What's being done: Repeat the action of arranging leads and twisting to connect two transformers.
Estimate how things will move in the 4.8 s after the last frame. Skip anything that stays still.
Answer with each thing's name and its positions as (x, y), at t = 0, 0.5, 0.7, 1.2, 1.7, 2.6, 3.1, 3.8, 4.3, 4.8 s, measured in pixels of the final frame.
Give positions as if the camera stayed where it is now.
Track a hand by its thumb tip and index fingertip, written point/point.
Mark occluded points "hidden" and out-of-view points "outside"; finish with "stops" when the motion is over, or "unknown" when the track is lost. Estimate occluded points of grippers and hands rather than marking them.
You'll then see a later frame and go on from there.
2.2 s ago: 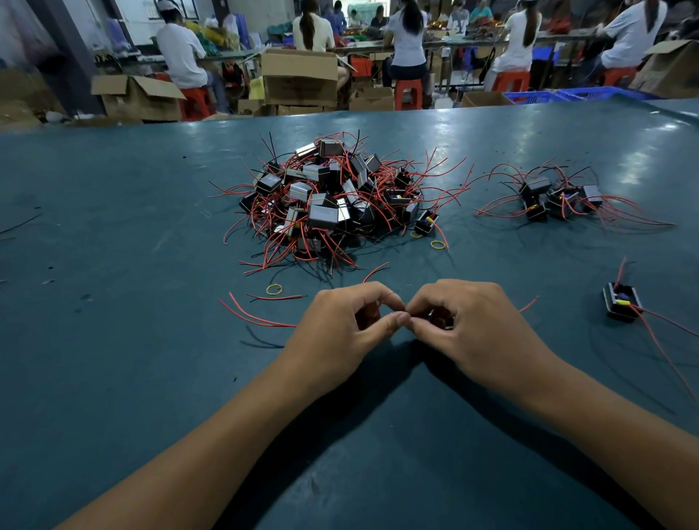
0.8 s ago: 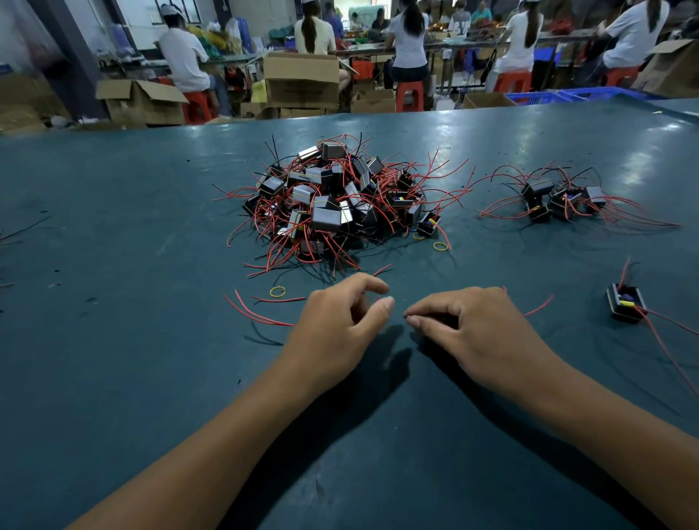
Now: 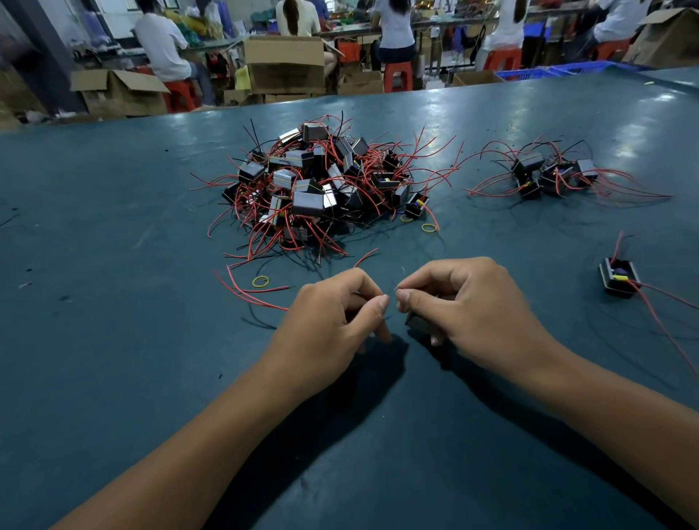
small black transformer with red leads: hidden hidden hidden hidden (319, 360) (320, 363) (332, 366) (332, 370) hidden hidden
small black transformer with grey casing: (426, 323) (417, 324) (415, 324) (414, 324) (415, 324) (417, 323) (430, 306) (428, 313) (426, 316) (437, 317)
left hand: (384, 299)/(379, 312) (382, 296)/(381, 313) (381, 298)/(382, 312) (385, 299)/(381, 314) (385, 299)/(384, 314) (395, 303)/(388, 316) (389, 294)/(378, 303) (381, 301)/(378, 324) (369, 299)/(370, 328) (386, 316)/(380, 304)
right hand: (400, 292)/(401, 298) (392, 291)/(390, 292) (391, 293)/(387, 292) (391, 298)/(389, 295) (392, 293)/(388, 294) (393, 293)/(394, 301) (392, 304)/(396, 314) (388, 313)/(393, 321) stops

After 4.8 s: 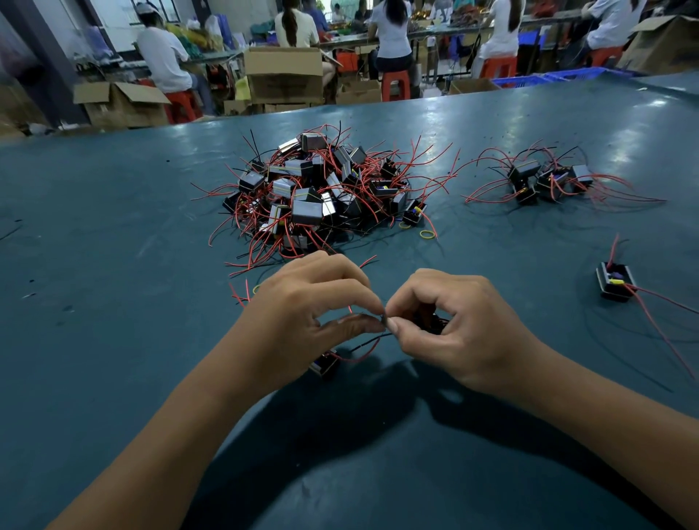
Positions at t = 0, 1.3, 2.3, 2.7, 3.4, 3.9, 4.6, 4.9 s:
left hand: (385, 322)/(379, 310) (379, 287)/(374, 306) (380, 295)/(377, 299) (384, 295)/(374, 302) (382, 313)/(371, 333) (372, 300)/(389, 328) (387, 313)/(388, 321) (389, 318)/(379, 325)
right hand: (389, 321)/(390, 324) (395, 306)/(400, 313) (394, 311)/(395, 319) (395, 309)/(396, 318) (390, 311)/(397, 318) (399, 296)/(406, 307) (402, 297)/(409, 306) (402, 298)/(412, 307)

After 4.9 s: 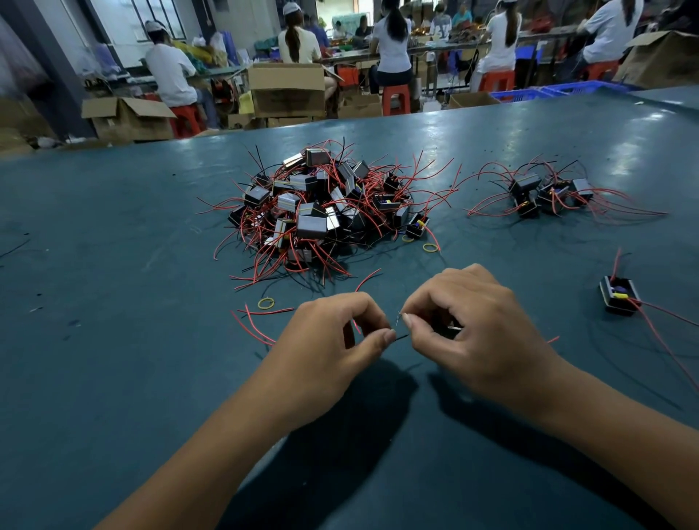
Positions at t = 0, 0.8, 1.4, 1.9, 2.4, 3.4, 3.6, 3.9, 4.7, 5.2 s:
small black transformer with grey casing: (443, 326) (443, 363) (440, 372) (431, 355) (428, 355) (429, 356) (430, 357) (432, 356) (435, 344) (446, 333)
small black transformer with long red leads: hidden (340, 367) (345, 375) (352, 375) (359, 377) (364, 377) (368, 379) (369, 379) (357, 387) (362, 378)
left hand: (395, 334)/(385, 341) (383, 370)/(381, 351) (367, 325)/(360, 335) (387, 324)/(389, 337) (384, 320)/(385, 336) (393, 328)/(394, 339) (393, 329)/(399, 337) (394, 329)/(400, 339) (385, 327)/(384, 345) (376, 330)/(395, 321)
right hand: (407, 313)/(417, 323) (411, 347)/(415, 354) (402, 353)/(412, 351) (405, 319)/(406, 326) (396, 317)/(397, 322) (393, 316)/(397, 323) (395, 314)/(399, 323) (398, 313)/(402, 320) (395, 334)/(402, 339) (406, 325)/(409, 330)

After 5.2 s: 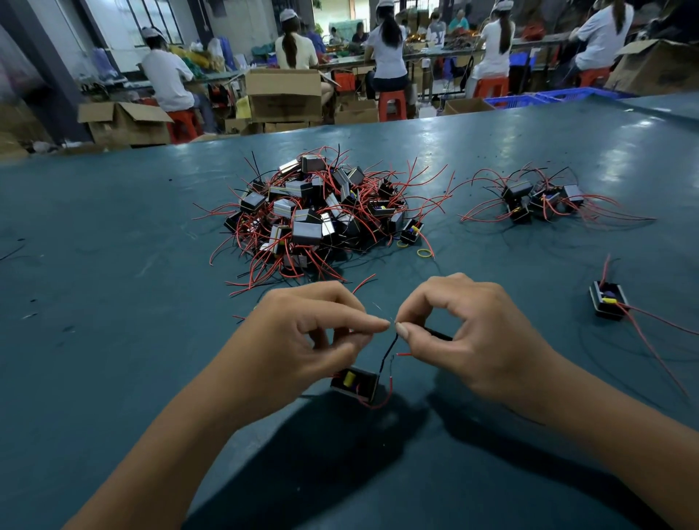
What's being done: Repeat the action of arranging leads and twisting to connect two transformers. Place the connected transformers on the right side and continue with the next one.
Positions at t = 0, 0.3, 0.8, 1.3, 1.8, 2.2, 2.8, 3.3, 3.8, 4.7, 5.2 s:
small black transformer with grey casing: (438, 338) (434, 345) (431, 349) (435, 343) (435, 347) (436, 342) (436, 348) (432, 348) (432, 348) (428, 356) (426, 342)
small black transformer with long red leads: (355, 384) (355, 387) (356, 392) (365, 394) (364, 396) (365, 392) (365, 394) (366, 397) (367, 397) (347, 363) (350, 351)
left hand: (369, 336)/(388, 326) (386, 331)/(382, 324) (389, 334)/(379, 359) (379, 335)/(382, 321) (393, 328)/(381, 350) (376, 313)/(372, 322) (395, 333)/(385, 345) (388, 337)/(383, 353) (382, 300)/(380, 350) (371, 321)/(363, 331) (390, 337)/(374, 331)
right hand: (399, 330)/(401, 335) (392, 342)/(395, 345) (392, 345)/(392, 347) (396, 336)/(399, 342) (394, 338)/(394, 340) (396, 330)/(401, 336) (394, 335)/(396, 339) (391, 337)/(395, 344) (392, 338)/(396, 342) (402, 324)/(404, 320) (395, 339)/(407, 329)

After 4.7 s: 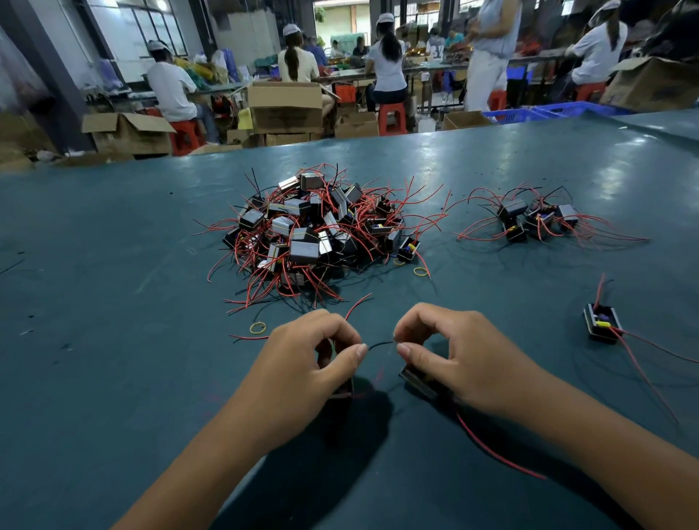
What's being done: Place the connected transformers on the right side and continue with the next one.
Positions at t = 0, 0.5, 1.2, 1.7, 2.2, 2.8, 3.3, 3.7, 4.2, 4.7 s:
small black transformer with grey casing: (423, 380) (421, 368) (417, 357) (422, 360) (416, 342) (427, 322) (549, 170) (553, 195) stops
small black transformer with yellow capacitor: (407, 249) (407, 249) (407, 249) (407, 249) (407, 249) (407, 249) (407, 249) (407, 249) (422, 245) (441, 290)
small grey-sided transformer with red leads: (304, 251) (304, 251) (304, 251) (304, 251) (304, 251) (304, 251) (304, 251) (304, 251) (304, 251) (326, 275)
small black transformer with long red leads: (342, 387) (345, 376) (334, 357) (332, 360) (339, 342) (407, 321) (527, 171) (542, 206) stops
left hand: (366, 346)/(358, 356) (385, 360)/(369, 355) (376, 343)/(372, 349) (370, 347)/(371, 356) (346, 352)/(339, 340) (380, 323)/(369, 330) (347, 314)/(348, 323) (338, 317)/(337, 322) (336, 317)/(339, 323) (343, 311)/(343, 308)
right hand: (397, 347)/(399, 343) (390, 363)/(401, 352) (393, 352)/(404, 346) (398, 351)/(407, 351) (399, 353)/(411, 340) (408, 308)/(408, 302) (532, 147)/(564, 163) (400, 220)/(425, 228) (410, 235)/(428, 220) (439, 281)/(438, 260)

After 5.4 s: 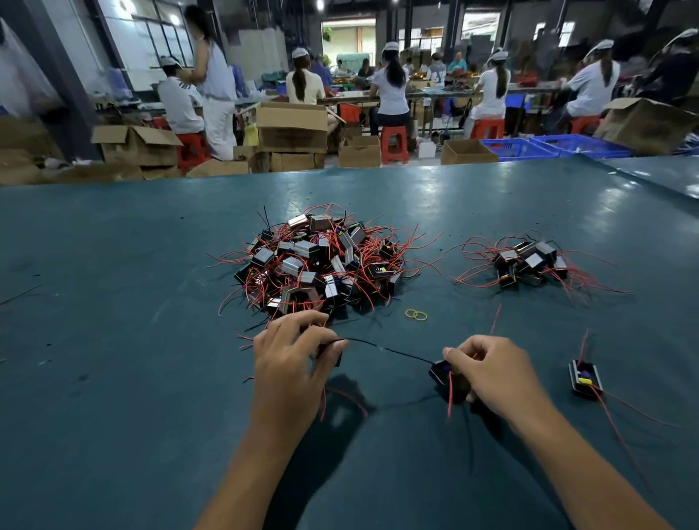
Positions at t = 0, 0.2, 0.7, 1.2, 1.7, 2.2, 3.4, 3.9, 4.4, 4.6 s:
small black transformer with yellow capacitor: (446, 377) (442, 376) (453, 387) (457, 375) (451, 382) hidden hidden (442, 426) (444, 436) (444, 435)
small grey-sided transformer with red leads: (331, 354) (336, 384) (317, 408) (360, 475) (361, 470) (361, 470) (351, 475) (343, 459) (343, 467) hidden
left hand: (343, 338)/(334, 342) (351, 346)/(347, 363) (330, 334)/(350, 358) (379, 449)/(383, 413) (346, 408)/(341, 403) (365, 403)/(354, 389) (373, 365)/(381, 381) (376, 360)/(380, 380) (386, 375)/(385, 381) (383, 371)/(383, 385)
right hand: (445, 349)/(453, 366) (442, 354)/(454, 373) (453, 357)/(466, 370) (458, 346)/(469, 347) (420, 376)/(405, 362) (407, 381)/(404, 382) (386, 378)/(394, 385) (393, 373)/(396, 379) (388, 383)/(392, 389) (388, 376)/(391, 385)

